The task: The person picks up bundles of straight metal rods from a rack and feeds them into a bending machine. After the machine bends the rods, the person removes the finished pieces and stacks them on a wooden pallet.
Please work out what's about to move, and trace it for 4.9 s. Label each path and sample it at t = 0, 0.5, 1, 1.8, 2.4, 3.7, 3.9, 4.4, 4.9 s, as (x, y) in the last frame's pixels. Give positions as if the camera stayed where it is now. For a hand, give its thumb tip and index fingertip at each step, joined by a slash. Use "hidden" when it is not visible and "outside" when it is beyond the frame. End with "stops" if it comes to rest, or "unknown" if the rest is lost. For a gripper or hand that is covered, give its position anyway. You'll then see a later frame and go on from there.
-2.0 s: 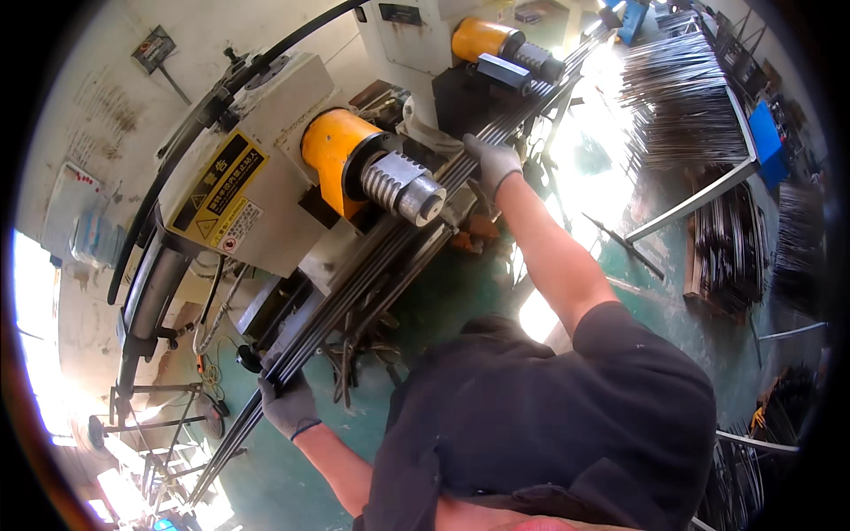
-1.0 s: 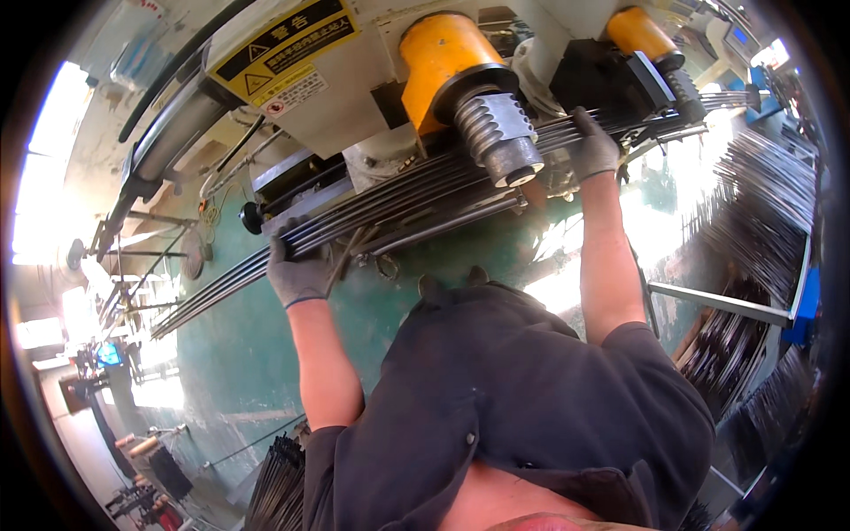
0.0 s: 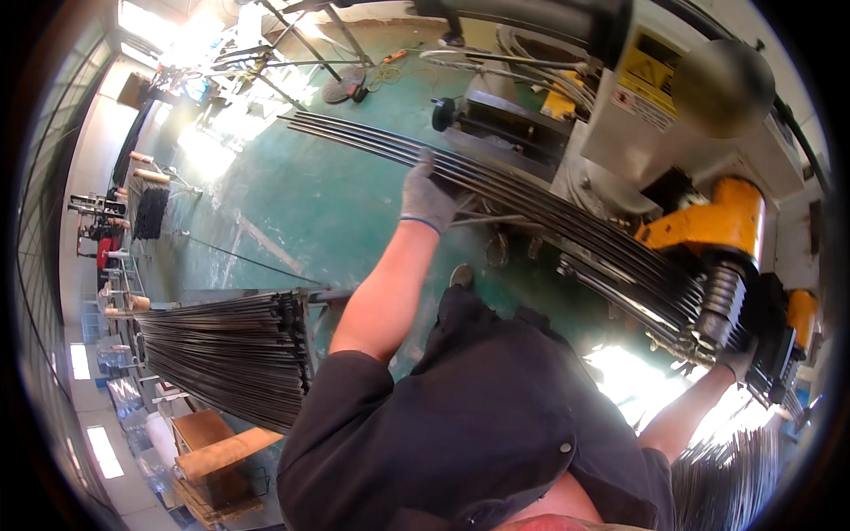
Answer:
bundle of dark metal rods: (611, 250) (577, 231) (555, 222) (628, 279) (631, 321) (695, 271) (696, 266) (718, 304) (729, 323)
left hand: (422, 151)/(443, 149) (281, 128)/(295, 127) (296, 130)/(312, 126) (282, 121)/(304, 111) (467, 218)/(477, 219) (472, 176)/(501, 175) (456, 154)/(495, 156) (483, 25)/(487, 23) unknown
right hand: (750, 333)/(749, 326) (594, 387)/(597, 389) (586, 370)/(592, 375) (575, 359)/(569, 357) (618, 371)/(610, 379) (669, 373)/(660, 371) (725, 354)/(715, 340) (752, 306)/(749, 302) (752, 302)/(748, 298)

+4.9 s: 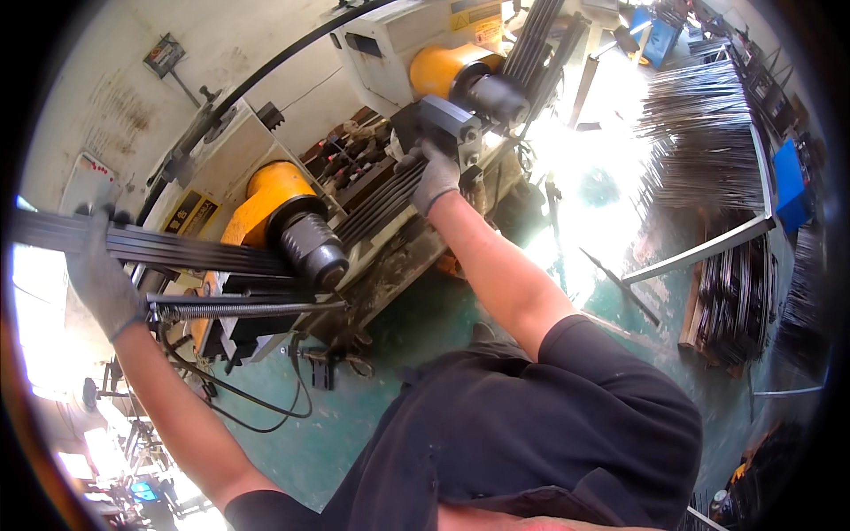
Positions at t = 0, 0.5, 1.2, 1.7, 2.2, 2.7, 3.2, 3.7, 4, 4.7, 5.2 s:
bundle of dark metal rods: (382, 206) (379, 206) (379, 204) (375, 208) (385, 206) (378, 212) (380, 213) (396, 217) (446, 285) (443, 454) outside
left hand: (99, 208)/(94, 197) (151, 116)/(143, 114) (137, 95)/(133, 98) (122, 90)/(121, 86) (120, 158)/(121, 149) (129, 184)/(129, 170) (135, 181)/(125, 167) (153, 163)/(144, 182) (197, 318)/(184, 311) outside outside
right hand: (427, 138)/(422, 143) (426, 138)/(420, 143) (429, 139)/(421, 141) (426, 141)/(419, 144) (425, 153)/(424, 158) (428, 158)/(422, 169) (428, 161)/(417, 172) (426, 159)/(416, 162) (472, 181)/(463, 182) (316, 325)/(319, 339) outside

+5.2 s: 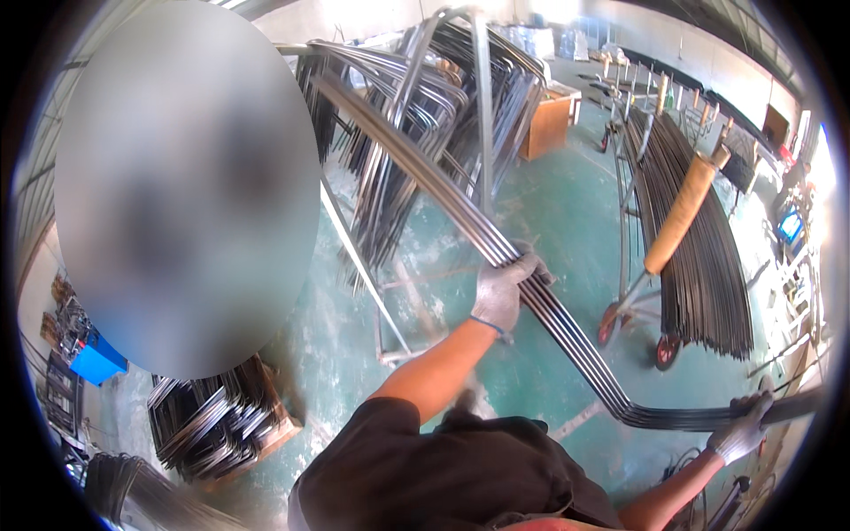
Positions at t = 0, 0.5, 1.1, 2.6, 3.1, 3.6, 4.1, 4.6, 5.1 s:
bundle of dark metal rods: (684, 419) (592, 173) hidden hidden hidden hidden hidden hidden hidden
metal A-frame rack of bent rods: (412, 146) (412, 146) (397, 133) (457, 151) (470, 138) (466, 145) (444, 130) (388, 115) (362, 100)
left hand: (532, 259)/(527, 252) (374, 184)/(385, 185) (265, 181)/(257, 182) (426, 135)/(422, 133) (459, 124)/(453, 121) (467, 107)/(463, 103) (440, 95)/(436, 93) (374, 97)/(368, 100) (327, 115)/(319, 124)
right hand: (768, 392)/(758, 392) (561, 11)/(576, 8) (470, 94)/(494, 86) (563, 82)/(569, 85) (573, 83)/(577, 91) (564, 71)/(568, 80) (532, 64)/(535, 71) (472, 62)/(478, 64) (419, 70)/(422, 67)

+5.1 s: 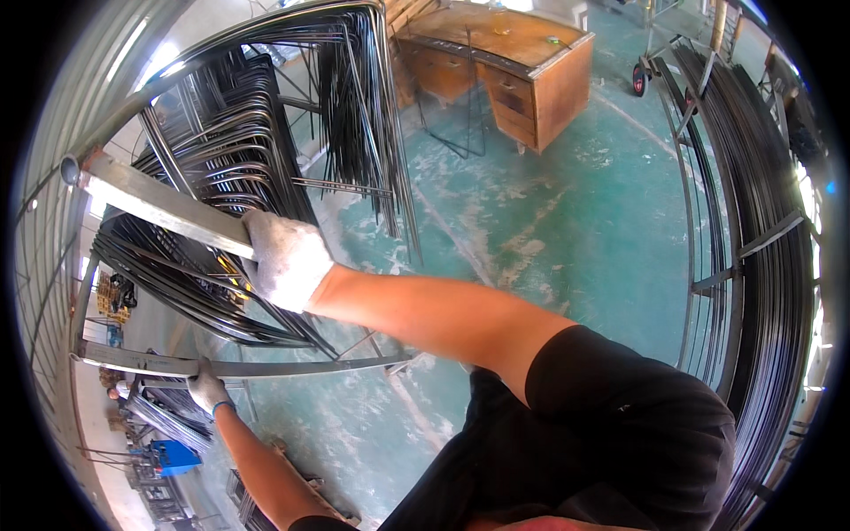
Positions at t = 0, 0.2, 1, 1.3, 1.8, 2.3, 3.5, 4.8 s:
metal A-frame rack of bent rods: (246, 186) (237, 184) (228, 182) (227, 171) (246, 178) stops
light wooden pallet: (398, 46) (398, 46) (398, 46) (398, 46) (398, 46) (398, 46) (389, 53) (376, 98)
left hand: (200, 359)/(202, 364) (220, 355)/(215, 361) (239, 243)/(232, 245) (218, 268)/(209, 278) (334, 251)/(336, 258) (356, 159)/(354, 163) (370, 154)/(370, 160) (341, 131)/(351, 130)
right hand: (250, 255)/(254, 230) (233, 244)/(238, 220) (303, 248)/(305, 233) (424, 223)/(430, 218) (411, 146)/(418, 146) (385, 87)/(390, 80) (360, 50)/(363, 41) (380, 57)/(370, 68)

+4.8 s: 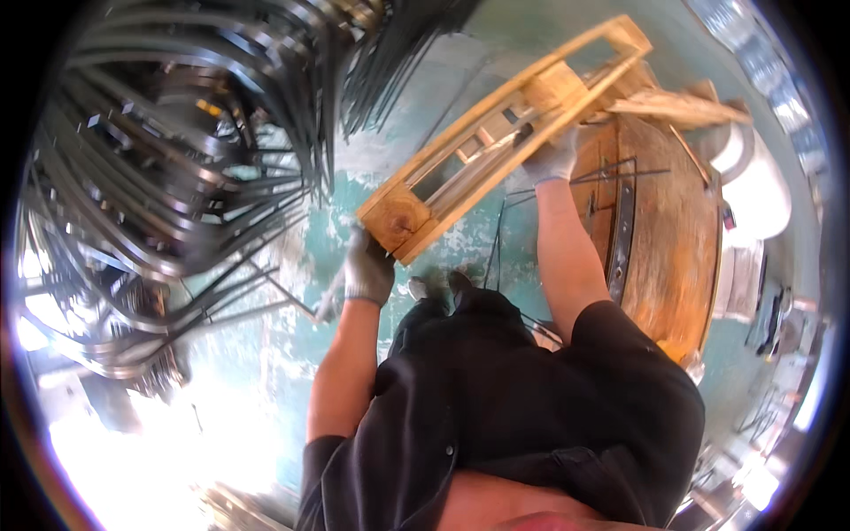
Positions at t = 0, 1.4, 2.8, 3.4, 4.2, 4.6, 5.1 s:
light wooden pallet: (502, 139) (412, 261) (262, 424) (245, 388) stops
left hand: (357, 220)/(383, 212) (317, 450)/(313, 439) outside (333, 522)/(334, 519) outside (275, 523)/(275, 519) (271, 519)/(272, 516)
right hand: (576, 127)/(547, 113) (401, 286)/(377, 300) (204, 465)/(205, 469) (283, 451)/(288, 447) (278, 436)/(281, 427) (247, 476)/(248, 468) (253, 459)/(255, 451)

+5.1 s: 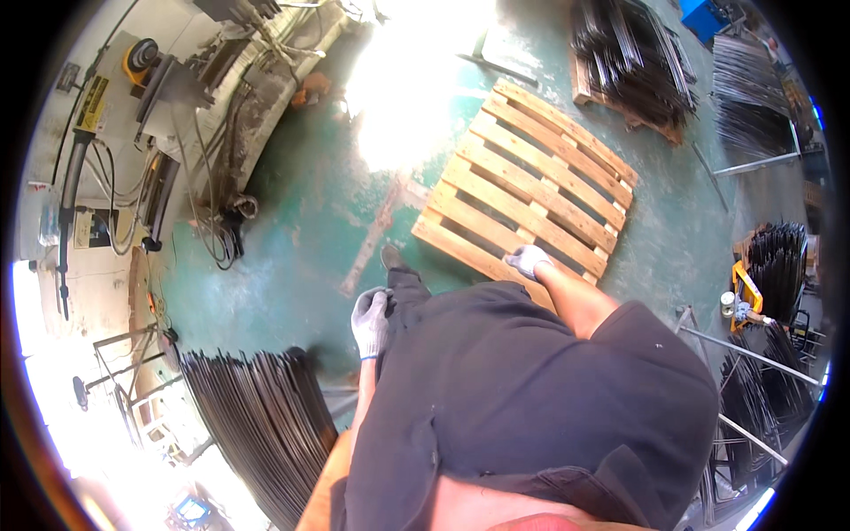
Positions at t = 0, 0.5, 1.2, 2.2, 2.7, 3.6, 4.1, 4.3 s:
bundle of straight metal rods: hidden hidden hidden (309, 446) (300, 446) (305, 449) (285, 427) (281, 395)
left hand: (379, 295)/(383, 292) (302, 207)/(306, 207) (289, 257)/(294, 256) (311, 344)/(311, 340) (313, 355)/(313, 351) (305, 357)/(305, 354) (289, 393)/(287, 385) (293, 407)/(287, 400)
right hand: (505, 259)/(514, 261) (463, 193)/(471, 194) (268, 164)/(268, 160) (302, 377)/(291, 368) (275, 388)/(279, 379) (278, 392)/(277, 372) (244, 272)/(242, 268) (244, 127)/(238, 117)

